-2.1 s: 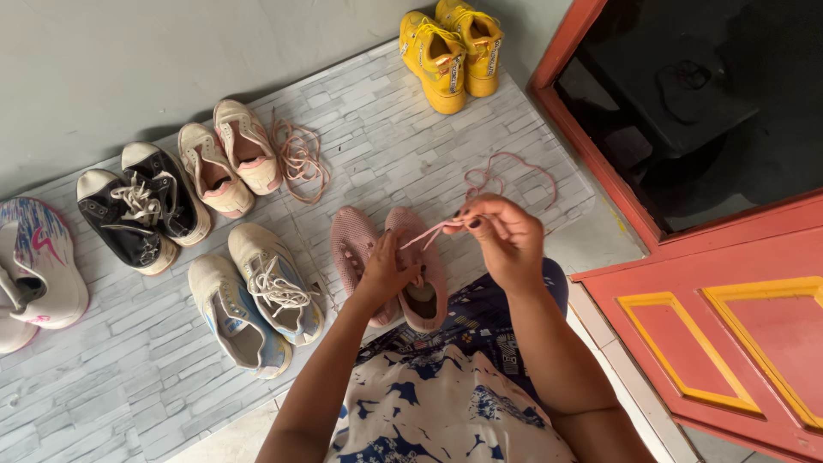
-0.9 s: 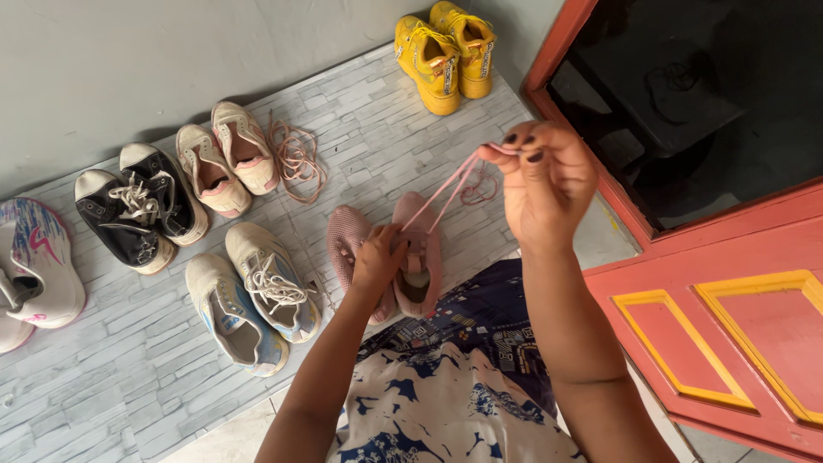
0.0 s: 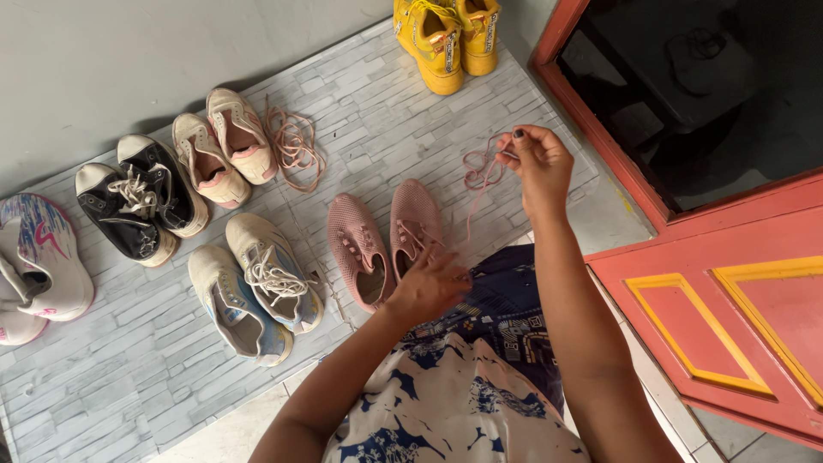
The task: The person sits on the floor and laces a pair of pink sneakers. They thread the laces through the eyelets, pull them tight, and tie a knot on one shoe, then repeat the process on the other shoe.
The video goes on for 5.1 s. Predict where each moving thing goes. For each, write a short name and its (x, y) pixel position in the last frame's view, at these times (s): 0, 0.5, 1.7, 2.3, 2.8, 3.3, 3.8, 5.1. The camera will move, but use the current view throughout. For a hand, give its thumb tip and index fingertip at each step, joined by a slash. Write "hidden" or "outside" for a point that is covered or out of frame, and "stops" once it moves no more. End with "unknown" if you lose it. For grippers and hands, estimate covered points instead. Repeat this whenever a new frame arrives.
pink shoelace: (478, 199) (468, 226) (409, 234) (408, 236) (409, 239) (407, 238) (406, 228) (421, 236)
left hand: (459, 301)/(464, 290) (447, 275)/(453, 265) (404, 252)/(393, 230) (403, 253)/(393, 227) (404, 254)/(386, 229) (398, 253)/(387, 233) (402, 236)/(395, 227) (383, 227)/(381, 222)
right hand: (518, 132)/(514, 132) (476, 156)/(470, 153) (415, 217)/(407, 218) (415, 221)/(403, 223) (412, 229)/(396, 230) (406, 230)/(398, 231) (398, 213)/(394, 210) (469, 229)/(469, 224)

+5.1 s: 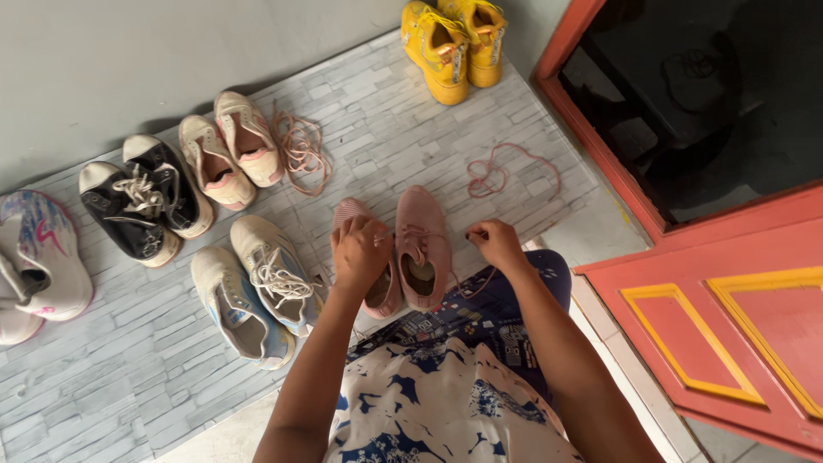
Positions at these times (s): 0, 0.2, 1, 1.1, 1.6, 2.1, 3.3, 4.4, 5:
left hand: (386, 234)/(384, 228) (406, 236)/(405, 227) (410, 233)/(411, 220) (413, 235)/(415, 225) (424, 252)/(415, 237) (420, 265)/(417, 271) (423, 252)/(421, 252) stops
right hand: (470, 237)/(470, 233) (488, 245)/(491, 240) (478, 226)/(477, 220) (472, 217)/(469, 213) (453, 227)/(450, 224) (450, 230)/(444, 226) (438, 228)/(439, 228) (442, 236)/(438, 231) (448, 240)/(442, 225)

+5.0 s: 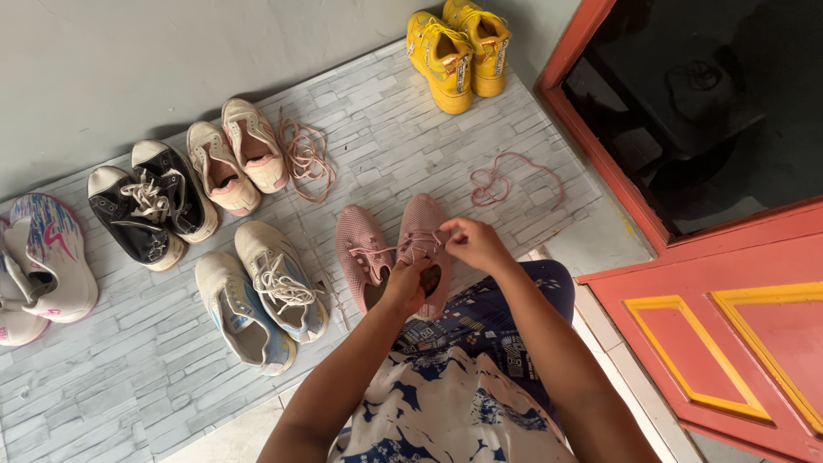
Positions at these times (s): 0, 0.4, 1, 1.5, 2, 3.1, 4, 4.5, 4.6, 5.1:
left hand: (424, 258)/(421, 258) (419, 256)/(429, 263) (392, 245)/(397, 231) (388, 244)/(393, 240) (382, 241)/(386, 238) (408, 265)/(406, 247) (404, 250)/(403, 243) (407, 265)/(399, 252) stops
right hand: (450, 248)/(445, 233) (488, 202)/(486, 200) (446, 241)/(447, 234) (474, 256)/(483, 252) (499, 236)/(499, 236) (427, 245)/(413, 228) (423, 242)/(418, 239) (431, 237)/(422, 236) (431, 239)/(421, 237) (422, 244)/(415, 243)

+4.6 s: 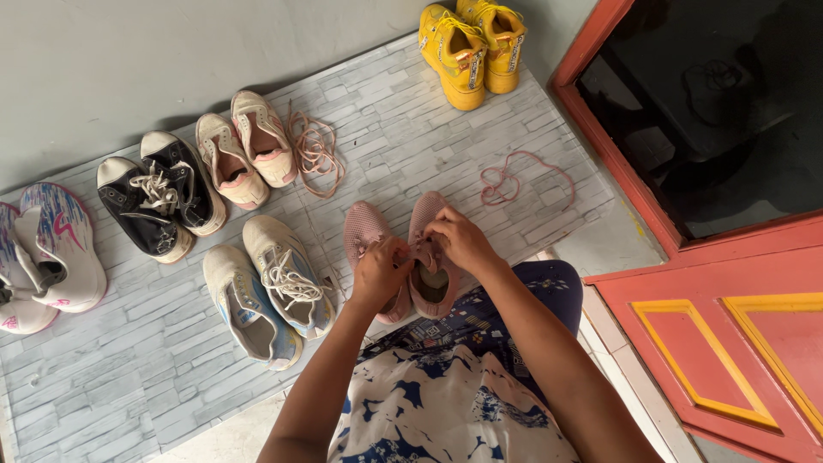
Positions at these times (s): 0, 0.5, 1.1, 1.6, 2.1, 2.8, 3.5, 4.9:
pink shoelace: (420, 248) (419, 248) (418, 249) (418, 250) (419, 249) (403, 247) (400, 249) (420, 247)
left hand: (412, 264)/(405, 250) (413, 265)/(408, 249) (407, 259)/(412, 248) (410, 258)/(413, 249) (409, 256)/(406, 250) (344, 223)/(348, 222) (383, 254)/(378, 249) (387, 214)/(381, 212)
right hand: (437, 237)/(427, 235) (428, 241)/(421, 240) (427, 243)/(420, 240) (426, 246)/(416, 245) (426, 248)/(415, 238) (448, 224)/(441, 219) (411, 246)/(413, 240) (444, 239)/(444, 235)

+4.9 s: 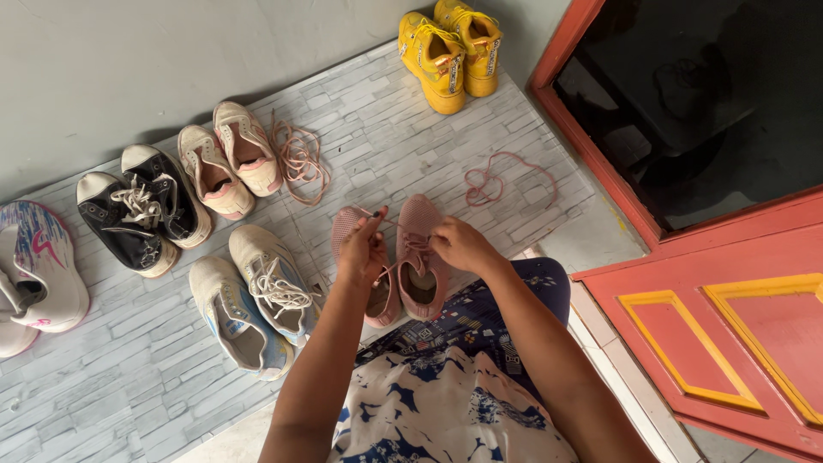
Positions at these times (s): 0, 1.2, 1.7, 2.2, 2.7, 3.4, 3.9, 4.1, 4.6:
pink shoelace: (410, 248) (417, 240) (418, 235) (427, 230) (416, 232) (416, 235) stops
left hand: (376, 216)/(370, 215) (412, 236)/(415, 227) (415, 273)/(413, 278) (413, 259)/(403, 263) (401, 255)/(405, 255) stops
right hand: (433, 239)/(434, 236) (425, 239)/(421, 228) (439, 230)/(441, 223) (465, 210)/(464, 212) (431, 238)/(429, 240) (431, 241)/(432, 241) (438, 254)/(439, 249) (438, 255)/(439, 250) (439, 249)/(432, 244)

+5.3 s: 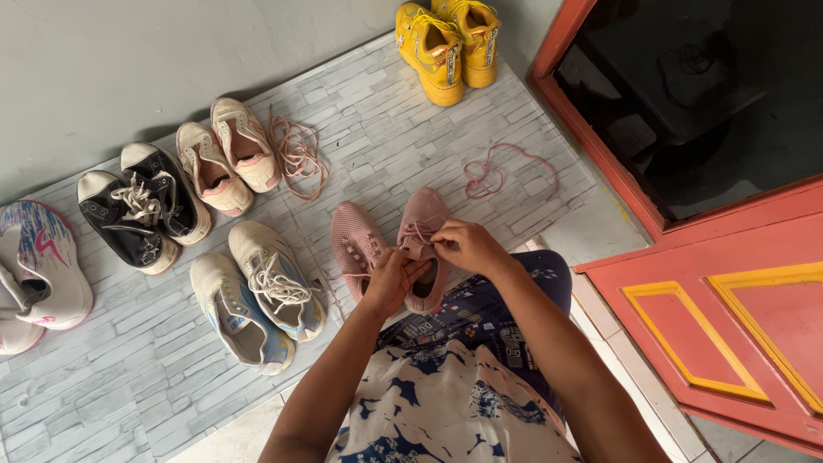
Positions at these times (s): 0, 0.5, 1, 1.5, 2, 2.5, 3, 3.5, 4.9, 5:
pink shoelace: (419, 235) (438, 238) (425, 239) stops
left hand: (402, 249)/(409, 251) (410, 252)/(412, 256) (400, 246)/(397, 231) (386, 238)/(381, 236) (401, 244)/(397, 228) (402, 244)/(411, 237) (392, 246)/(393, 227) (420, 259)/(411, 274) (404, 246)/(416, 248) (404, 246)/(417, 247)
right hand: (437, 247)/(434, 241) (483, 210)/(475, 209) (456, 256)/(453, 245) (485, 266)/(487, 263) (465, 252)/(460, 244) (443, 258)/(447, 252) (466, 243)/(458, 239) (468, 225)/(461, 217) (439, 249)/(443, 247) (436, 249)/(442, 249)

